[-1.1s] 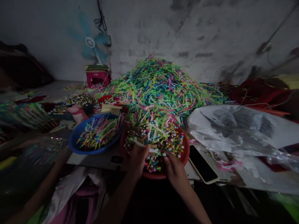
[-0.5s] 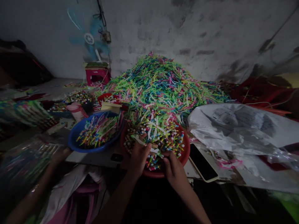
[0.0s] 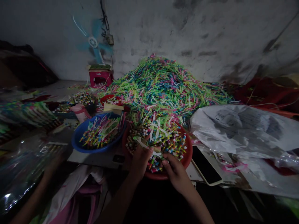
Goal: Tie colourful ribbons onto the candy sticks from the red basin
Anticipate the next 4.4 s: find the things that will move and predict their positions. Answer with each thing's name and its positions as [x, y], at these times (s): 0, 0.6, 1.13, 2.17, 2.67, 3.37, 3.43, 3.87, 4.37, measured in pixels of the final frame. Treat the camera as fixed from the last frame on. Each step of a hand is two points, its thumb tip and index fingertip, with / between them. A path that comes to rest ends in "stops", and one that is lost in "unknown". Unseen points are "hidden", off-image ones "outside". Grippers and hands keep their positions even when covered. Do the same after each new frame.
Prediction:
pale green ribbon: [147, 148] [113, 115] hidden hidden hidden hidden hidden hidden hidden
green candy stick: [163, 159] [116, 125] hidden hidden hidden hidden hidden hidden hidden
pale blue ribbon: hidden hidden [150, 132] [139, 124] [143, 140] [145, 143] [145, 143] [142, 143] hidden
blue candy stick: hidden hidden [166, 148] [162, 148] [162, 152] [160, 153] [161, 153] [159, 156] hidden
left hand: [153, 146]/[149, 136] [116, 120]/[111, 112] [151, 134]/[149, 135] [147, 127]/[148, 125] [150, 140]/[146, 135] [153, 144]/[152, 139] [154, 146]/[154, 141] [150, 144]/[148, 135] [135, 131]/[136, 120]
right hand: [163, 160]/[160, 159] [165, 149]/[162, 142] [166, 149]/[164, 147] [162, 150]/[159, 143] [162, 154]/[161, 152] [159, 155]/[157, 155] [159, 156]/[157, 156] [156, 158]/[155, 154] [156, 155]/[154, 152]

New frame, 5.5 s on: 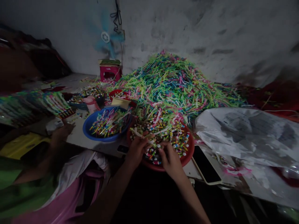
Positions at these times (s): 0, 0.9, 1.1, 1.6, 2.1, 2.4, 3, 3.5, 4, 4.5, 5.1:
pale yellow ribbon: [143, 137] [144, 141] [146, 142] hidden hidden hidden hidden hidden hidden hidden hidden
colourful candy stick: [159, 146] [160, 150] [162, 152] hidden hidden hidden hidden hidden hidden hidden hidden
cream ribbon: hidden hidden hidden hidden [152, 126] [147, 128] [148, 134] [148, 134] [138, 123] [114, 112] hidden
colourful candy stick: hidden hidden hidden hidden [167, 142] [163, 146] [161, 148] [160, 146] [149, 141] hidden hidden
left hand: [148, 138]/[147, 132] [150, 143]/[151, 140] [151, 143]/[152, 138] [143, 122]/[144, 117] [153, 129]/[156, 125] [151, 133]/[149, 124] [154, 135]/[148, 129] [155, 137]/[149, 130] [143, 126]/[141, 123] [120, 120]/[116, 114] [126, 118]/[126, 109]
right hand: [161, 150]/[160, 147] [159, 153]/[157, 152] [158, 153]/[158, 153] [151, 155]/[152, 156] [168, 146]/[165, 139] [165, 147]/[162, 146] [162, 149]/[160, 148] [160, 149]/[157, 148] [156, 151]/[156, 144] [157, 150]/[155, 146] [150, 158]/[149, 149]

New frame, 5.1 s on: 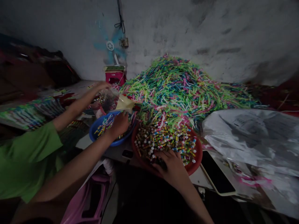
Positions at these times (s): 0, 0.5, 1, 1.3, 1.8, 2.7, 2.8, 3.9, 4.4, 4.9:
pale green ribbon: hidden hidden [149, 126] [147, 139] [154, 148] [154, 148] [154, 148] hidden hidden hidden
colourful candy stick: hidden [168, 156] [174, 154] [176, 154] [167, 157] [171, 163] [169, 161] hidden hidden hidden
pink ribbon: hidden hidden hidden hidden hidden hidden hidden hidden [163, 120] [166, 129]
left hand: [131, 122]/[130, 113] [144, 127]/[152, 119] [152, 130]/[153, 120] [143, 127]/[146, 128] [151, 137]/[154, 130] [157, 143]/[156, 132] [156, 144]/[154, 132] [143, 120]/[144, 116] [163, 120]/[159, 125] [164, 135]/[165, 133]
right hand: [155, 164]/[154, 155] [167, 155]/[166, 155] [171, 153]/[173, 154] [172, 154]/[176, 154] [167, 160]/[166, 156] [166, 161]/[167, 162] [165, 161]/[168, 164] [155, 174]/[155, 169] [159, 168]/[157, 165] [170, 156]/[171, 147]

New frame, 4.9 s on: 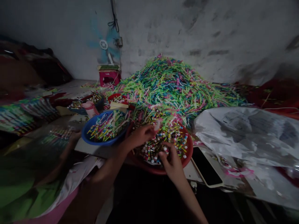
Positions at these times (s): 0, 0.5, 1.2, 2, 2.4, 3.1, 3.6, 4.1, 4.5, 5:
pink ribbon: [157, 126] [152, 146] [146, 141] [143, 140] [144, 143] [145, 148] [116, 113] hidden hidden hidden
pink candy stick: [165, 149] [169, 151] [162, 149] [159, 154] [159, 155] [163, 159] hidden hidden hidden hidden
pink candy stick: hidden hidden hidden hidden hidden hidden hidden [154, 149] [162, 151] [157, 151]
left hand: [156, 132]/[157, 131] [147, 146]/[145, 137] [150, 140]/[145, 129] [147, 139]/[142, 129] [148, 141]/[141, 130] [150, 151]/[147, 142] [119, 118]/[118, 109] [147, 129]/[148, 125] [145, 117]/[145, 115] [157, 110]/[157, 109]
right hand: [161, 152]/[162, 144] [164, 150]/[165, 144] [161, 152]/[160, 151] [159, 156]/[159, 153] [158, 157]/[158, 157] [158, 159]/[155, 156] [148, 159]/[147, 146] [153, 151]/[152, 148] [158, 152]/[157, 148] [157, 155]/[155, 152]

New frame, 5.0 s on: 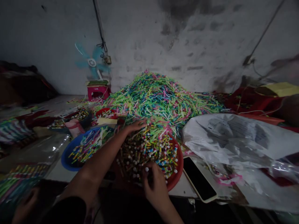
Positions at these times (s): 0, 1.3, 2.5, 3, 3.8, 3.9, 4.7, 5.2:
light pink ribbon: [146, 123] [131, 151] [127, 160] [126, 161] [103, 125] [97, 125] hidden hidden
pink candy stick: [147, 169] [151, 167] [144, 170] [141, 174] hidden hidden hidden hidden
left hand: [147, 123]/[146, 122] [125, 139]/[118, 128] [133, 163]/[129, 152] [132, 163]/[129, 155] [105, 135]/[103, 127] [100, 134]/[94, 124] [125, 163]/[123, 159] [128, 156]/[127, 151]
right hand: [147, 174]/[145, 171] [148, 169]/[146, 165] [144, 174]/[143, 170] [140, 175]/[140, 173] [135, 174]/[136, 171] [135, 174]/[137, 170] [139, 173]/[139, 172] [145, 173]/[142, 170]

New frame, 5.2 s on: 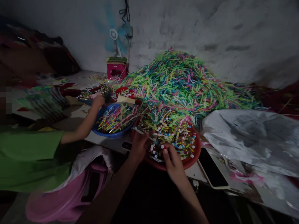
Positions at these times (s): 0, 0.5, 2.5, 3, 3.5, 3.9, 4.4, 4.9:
pale yellow ribbon: hidden hidden [163, 131] [169, 135] [145, 132] [145, 133] stops
left hand: [150, 132]/[147, 129] [152, 134]/[148, 129] [164, 137]/[164, 134] [163, 139]/[164, 137] [150, 134]/[150, 128] [152, 136]/[149, 130] [152, 135]/[151, 130] [153, 136]/[152, 131]

